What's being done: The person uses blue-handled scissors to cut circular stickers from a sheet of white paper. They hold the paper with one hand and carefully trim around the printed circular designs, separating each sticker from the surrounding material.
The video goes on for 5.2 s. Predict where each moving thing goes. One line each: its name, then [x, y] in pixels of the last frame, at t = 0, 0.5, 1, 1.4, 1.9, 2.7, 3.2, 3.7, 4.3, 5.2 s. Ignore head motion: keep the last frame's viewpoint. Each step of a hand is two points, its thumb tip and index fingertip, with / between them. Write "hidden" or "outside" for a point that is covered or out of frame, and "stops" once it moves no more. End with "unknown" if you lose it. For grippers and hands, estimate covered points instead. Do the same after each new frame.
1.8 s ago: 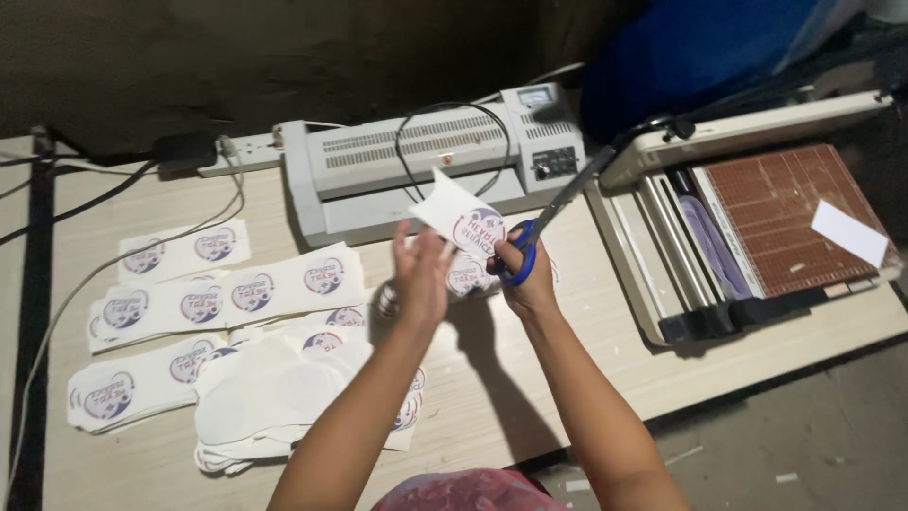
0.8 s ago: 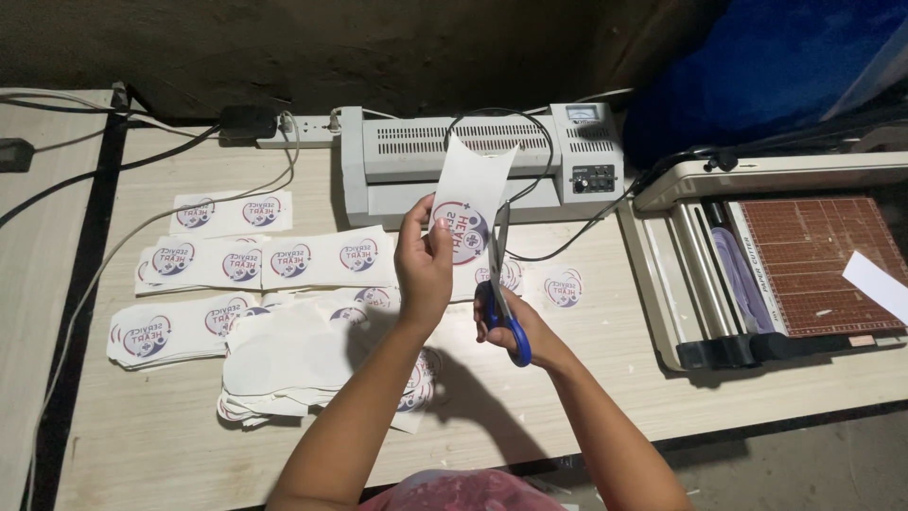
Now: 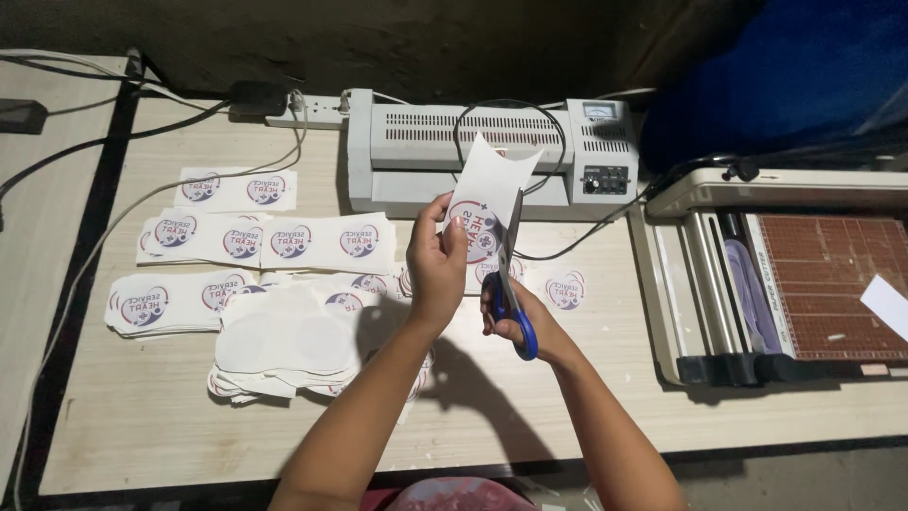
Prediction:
blue-handled scissors: [505, 280] [511, 278] [513, 278] [507, 271] [487, 244] [467, 236] [460, 227] [456, 218] [449, 223] [451, 232]
round logo sticker on white paper: [477, 221] [483, 221] [484, 225] [469, 216] [430, 189] [398, 186] [378, 176] [373, 169] [364, 173] [371, 186]
left hand: [461, 221]/[455, 199] [465, 220]/[458, 196] [479, 226]/[461, 195] [468, 218]/[454, 182] [444, 187]/[436, 145] [427, 184]/[423, 159] [408, 174]/[415, 148] [394, 163]/[395, 134] [388, 161]/[392, 144] [393, 171]/[397, 167]
right hand: [499, 330]/[484, 297] [507, 326]/[490, 300] [502, 326]/[496, 304] [489, 317]/[493, 296] [473, 287]/[476, 266] [451, 275]/[460, 262] [444, 266]/[454, 251] [440, 259]/[454, 246] [438, 262]/[449, 250] [451, 271]/[453, 265]

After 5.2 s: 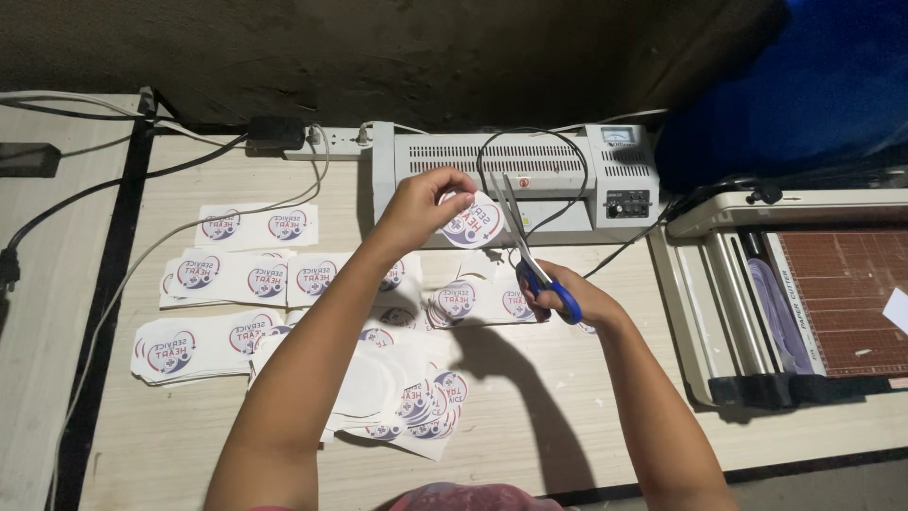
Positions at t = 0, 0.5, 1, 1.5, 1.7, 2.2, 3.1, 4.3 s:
blue-handled scissors: [529, 258] [571, 238] [614, 250] [617, 295] [618, 297] [527, 284] [548, 276] [638, 237]
round logo sticker on white paper: [470, 220] [514, 244] [572, 260] [589, 303] stops
white paper strip with round logo sticker: hidden [493, 293] [493, 293] [493, 293] [493, 293] [479, 293] [485, 288] [529, 244]
left hand: [471, 199]/[473, 195] [499, 233]/[504, 218] [516, 261]/[520, 250] [514, 300]/[515, 295] [505, 308]/[507, 303] [456, 305]/[438, 282] [445, 276]/[443, 272] [497, 252]/[499, 234]
right hand: [538, 299]/[526, 290] [537, 264]/[546, 248] [585, 267]/[598, 263] [603, 311]/[617, 306] [602, 307]/[622, 307] [529, 306]/[536, 289] [528, 284]/[540, 278] [589, 253]/[597, 236]

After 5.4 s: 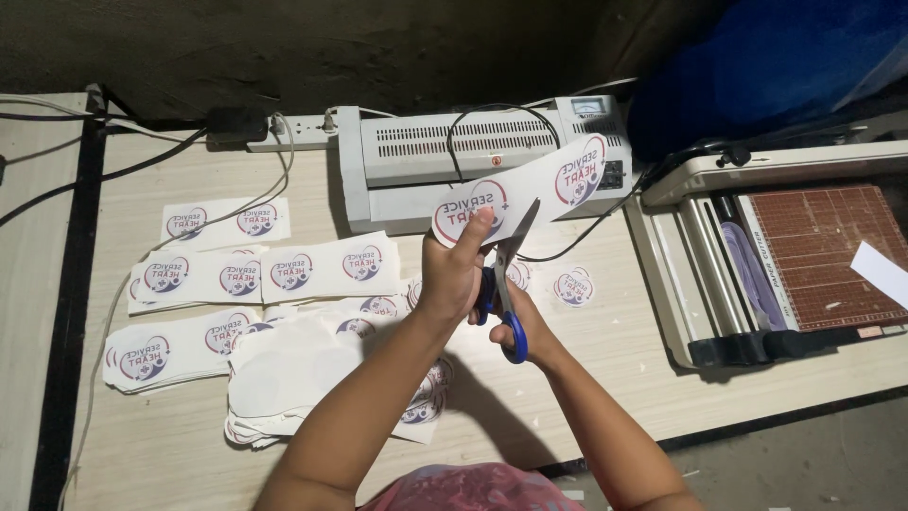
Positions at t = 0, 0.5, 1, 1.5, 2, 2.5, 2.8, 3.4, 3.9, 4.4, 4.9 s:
blue-handled scissors: [501, 280] [501, 279] [501, 277] [501, 271] [505, 265] [504, 255] [505, 239] [508, 236] [510, 246] [512, 270] [508, 291]
white paper strip with round logo sticker: [516, 193] [514, 191] [514, 191] [511, 197] [503, 204] [484, 202] [466, 188] [457, 182] [465, 196] [459, 225] [457, 249]
round logo sticker with white paper tail: [579, 170] [573, 168] [577, 165] [592, 171] [593, 184] [590, 192] [585, 191] [559, 206] [550, 215] [439, 295] [439, 295]
left hand: [483, 215]/[488, 204] [482, 214]/[487, 204] [481, 215]/[489, 206] [482, 211]/[490, 210] [489, 212]/[496, 201] [485, 208]/[491, 199] [481, 190]/[487, 182] [473, 185]/[479, 175] [478, 204]/[479, 202] [471, 233]/[469, 228] [465, 258]/[462, 256]
right hand: [500, 337]/[469, 289] [498, 341]/[466, 269] [493, 335]/[471, 295] [480, 322]/[475, 291] [488, 314]/[482, 285] [495, 307]/[484, 280] [494, 287]/[489, 267] [498, 277]/[494, 258] [508, 288]/[497, 266] [514, 310]/[504, 294] [511, 326]/[511, 322]

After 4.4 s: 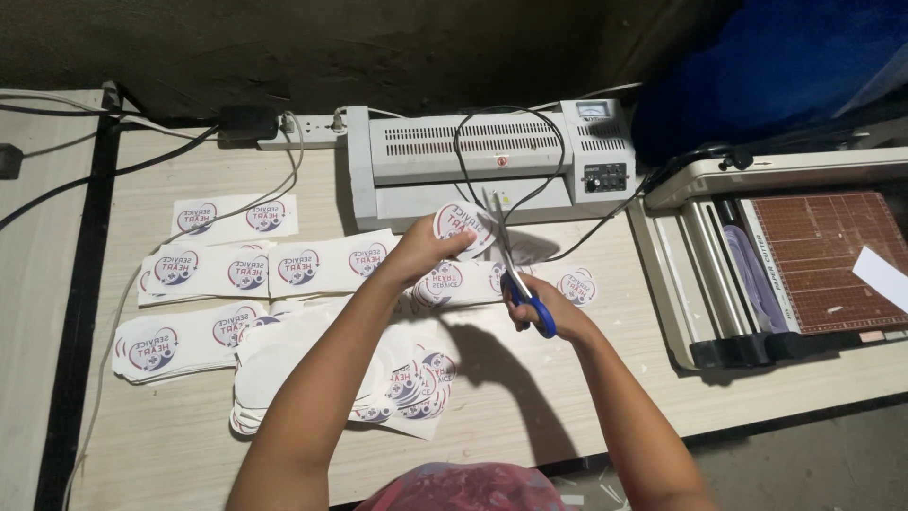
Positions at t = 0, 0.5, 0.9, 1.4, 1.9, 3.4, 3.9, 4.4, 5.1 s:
blue-handled scissors: [514, 274] [510, 296] [519, 266] [528, 241] [530, 242] [471, 293] [460, 277] [458, 268] [466, 262]
white paper strip with round logo sticker: [463, 229] [460, 252] [470, 254] [481, 254] [480, 271] [431, 237] [422, 224] [421, 213] [429, 212]
left hand: [474, 236]/[473, 232] [468, 262]/[465, 260] [480, 263]/[479, 258] [467, 259]/[470, 254] [485, 276]/[482, 267] [430, 238]/[430, 234] [421, 226]/[422, 222] [420, 213]/[421, 213] [429, 212]/[430, 220]
right hand: [515, 313]/[506, 298] [512, 330]/[512, 326] [496, 295]/[499, 281] [503, 269]/[502, 251] [509, 280]/[508, 258] [474, 344]/[447, 308] [458, 325]/[442, 299] [447, 309]/[444, 289] [464, 301]/[451, 284]

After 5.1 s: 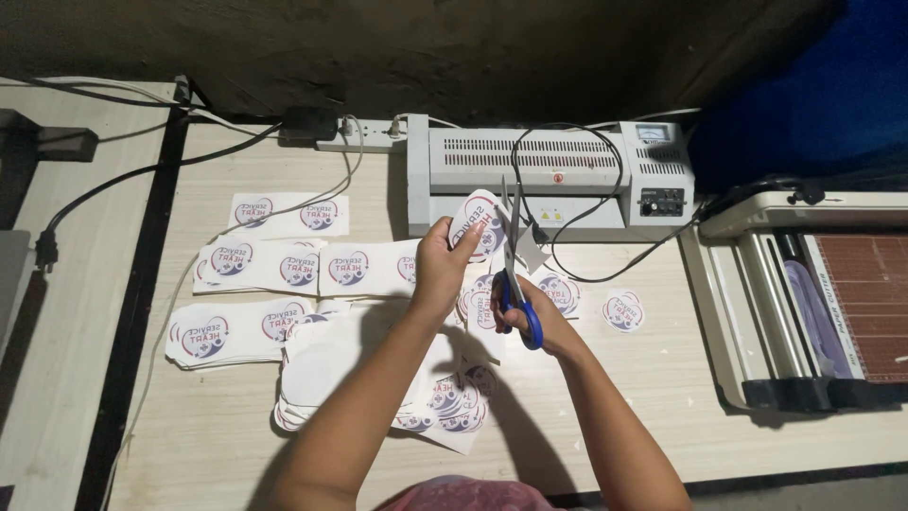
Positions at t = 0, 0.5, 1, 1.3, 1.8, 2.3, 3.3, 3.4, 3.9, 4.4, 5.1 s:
blue-handled scissors: [512, 277] [514, 277] [518, 274] [518, 277] [519, 280] [522, 280] [657, 294] [652, 294] [651, 299] [505, 304] [575, 252]
white paper strip with round logo sticker: [478, 224] [480, 222] [484, 223] [484, 226] [484, 232] [488, 235] [619, 306] stops
round logo sticker with white paper tail: [480, 305] [480, 305] [480, 305] [480, 305] [480, 305] [480, 305] [480, 305] [480, 305] [479, 309] [474, 302] [506, 248]
left hand: [480, 225]/[479, 232] [479, 221]/[477, 230] [485, 225]/[485, 228] [485, 227]/[488, 223] [485, 232]/[485, 232] [489, 235]/[492, 232] [505, 292]/[500, 290] [511, 294]/[507, 293] [479, 308]/[476, 272] [472, 315]/[471, 276] [490, 259]/[488, 248]
right hand: [509, 316]/[494, 297] [516, 317]/[498, 296] [518, 315]/[502, 297] [513, 315]/[504, 300] [523, 319]/[501, 302] [518, 316]/[509, 305] [635, 298]/[650, 302] [631, 300]/[645, 301] [625, 300]/[642, 305] [492, 318]/[505, 314] [543, 261]/[559, 254]

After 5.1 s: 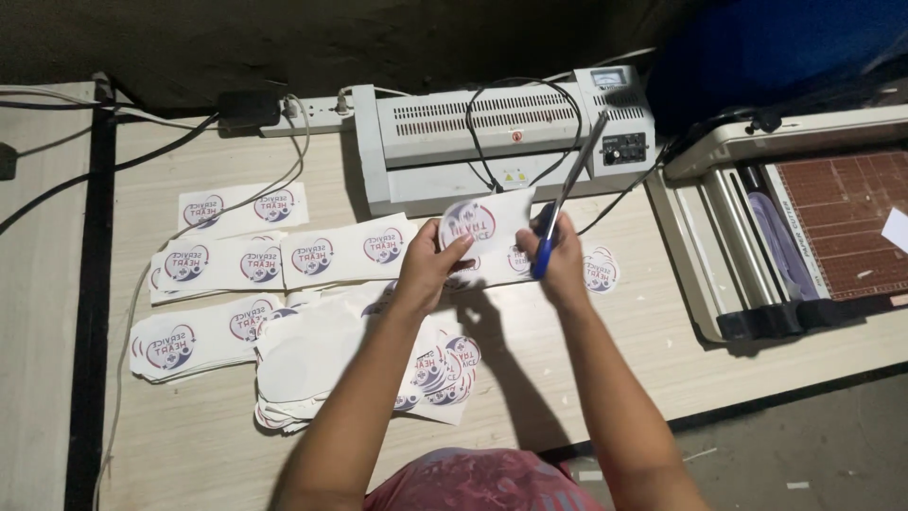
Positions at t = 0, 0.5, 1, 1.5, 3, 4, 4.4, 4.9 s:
blue-handled scissors: [553, 220] [501, 296] [500, 274] [499, 273] [506, 269] [518, 268] [523, 269] [509, 262]
round logo sticker with white paper tail: [482, 223] [471, 194] [478, 199] [475, 201] [470, 220] [468, 221] [465, 229] [463, 204]
left hand: [468, 238]/[464, 226] [455, 213]/[455, 199] [463, 222]/[463, 218] [459, 222]/[456, 216] [455, 212]/[450, 229] [458, 216]/[458, 229] [456, 218]/[445, 241] [464, 224]/[472, 213]
right hand: [522, 233]/[537, 223] [500, 352]/[476, 297] [500, 331]/[472, 285] [491, 329]/[480, 297] [497, 321]/[490, 290] [510, 320]/[511, 291] [517, 321]/[524, 297] [501, 304]/[502, 294]

